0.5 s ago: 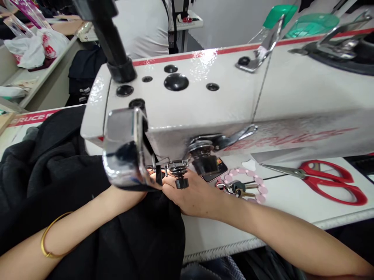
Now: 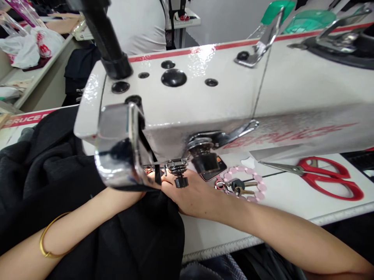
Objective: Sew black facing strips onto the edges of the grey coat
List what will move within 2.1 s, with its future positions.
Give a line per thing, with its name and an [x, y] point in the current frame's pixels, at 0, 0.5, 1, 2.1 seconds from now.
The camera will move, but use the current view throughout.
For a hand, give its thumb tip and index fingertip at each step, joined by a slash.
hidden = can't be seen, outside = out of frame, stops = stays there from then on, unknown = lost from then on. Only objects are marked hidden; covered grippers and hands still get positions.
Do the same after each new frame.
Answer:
dark grey coat: [76, 194] [77, 194] [76, 195] [72, 182]
left hand: [151, 180]/[154, 181] [150, 177]/[149, 182] [156, 174]/[154, 177] [153, 166]/[154, 168]
right hand: [174, 190]/[168, 193] [175, 194]/[174, 201] [172, 188]/[168, 190] [177, 185]/[177, 194]

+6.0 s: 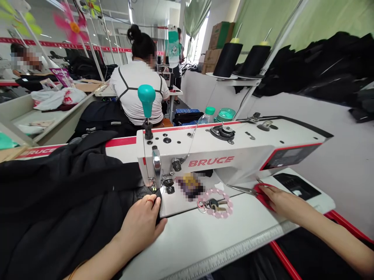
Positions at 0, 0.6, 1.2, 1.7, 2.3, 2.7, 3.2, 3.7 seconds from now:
red-handled scissors: hidden [227, 242] [194, 205] [188, 199] [188, 198] [186, 195] [186, 194] [233, 195]
dark grey coat: [67, 206] [74, 210] [70, 210] [71, 211] [74, 209] [74, 209] [71, 210] [60, 213]
left hand: [164, 217]/[159, 199] [164, 217]/[159, 199] [165, 219]/[160, 200] [165, 220]/[160, 200] [165, 220]/[162, 199] [165, 220]/[162, 199] [165, 220]/[161, 199] [163, 221]/[158, 209]

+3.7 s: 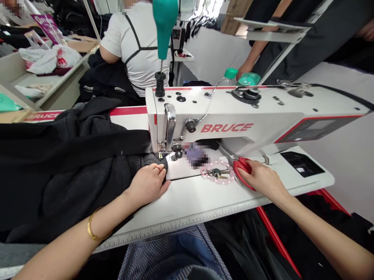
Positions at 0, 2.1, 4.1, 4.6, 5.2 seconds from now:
dark grey coat: [76, 167] [82, 172] [103, 176] [97, 161] [88, 159]
black facing strip: [102, 144] [149, 190] [155, 185] [151, 192] [147, 189]
left hand: [170, 181]/[165, 173] [146, 175]/[150, 172] [137, 132]/[135, 133] [158, 167]/[155, 163] [155, 161]/[149, 162]
right hand: [237, 167]/[242, 165] [161, 206]/[153, 198] [167, 182]/[162, 179] [165, 182]/[159, 179] [164, 174]/[160, 176]

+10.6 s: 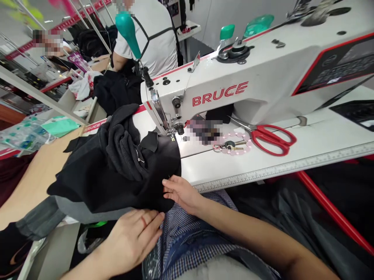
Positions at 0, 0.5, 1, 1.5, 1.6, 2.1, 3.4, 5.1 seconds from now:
dark grey coat: [111, 163] [110, 180] [107, 172] [113, 164] [113, 164] [117, 156] [116, 170] [121, 160]
black facing strip: [167, 171] [168, 186] [171, 181] [170, 181] [170, 181] [171, 177] [171, 175] [165, 173]
left hand: [152, 223]/[164, 211] [162, 260]/[169, 234] [164, 158]/[157, 161] [159, 163]/[167, 159] [160, 166]/[170, 163] [159, 162]/[160, 164] [174, 232]/[179, 203] unknown
right hand: [161, 182]/[164, 184] [176, 183]/[165, 182] [177, 202]/[179, 215] [175, 207]/[188, 221] [175, 207]/[189, 222] [178, 211]/[194, 223] [175, 229]/[185, 241] [169, 192]/[167, 190]

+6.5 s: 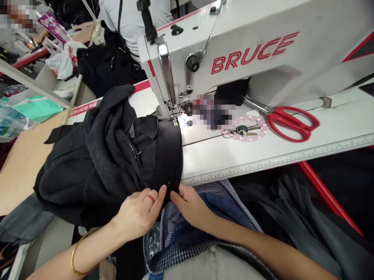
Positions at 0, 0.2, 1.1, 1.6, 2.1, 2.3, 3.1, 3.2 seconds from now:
dark grey coat: [102, 159] [102, 159] [99, 149] [114, 137] [116, 134] [116, 134] [114, 135] [113, 136]
left hand: [157, 201]/[165, 188] [158, 211]/[169, 195] [159, 173]/[169, 167] [157, 154]/[179, 150] [156, 143]/[179, 139] [159, 148]/[179, 142] [165, 153]/[172, 151] [169, 158]/[167, 159]
right hand: [169, 192]/[165, 197] [169, 193]/[170, 201] [179, 181]/[173, 181] [183, 183]/[176, 181] [183, 164]/[175, 165] [182, 163]/[177, 163] [182, 152]/[184, 155] [182, 153]/[182, 155]

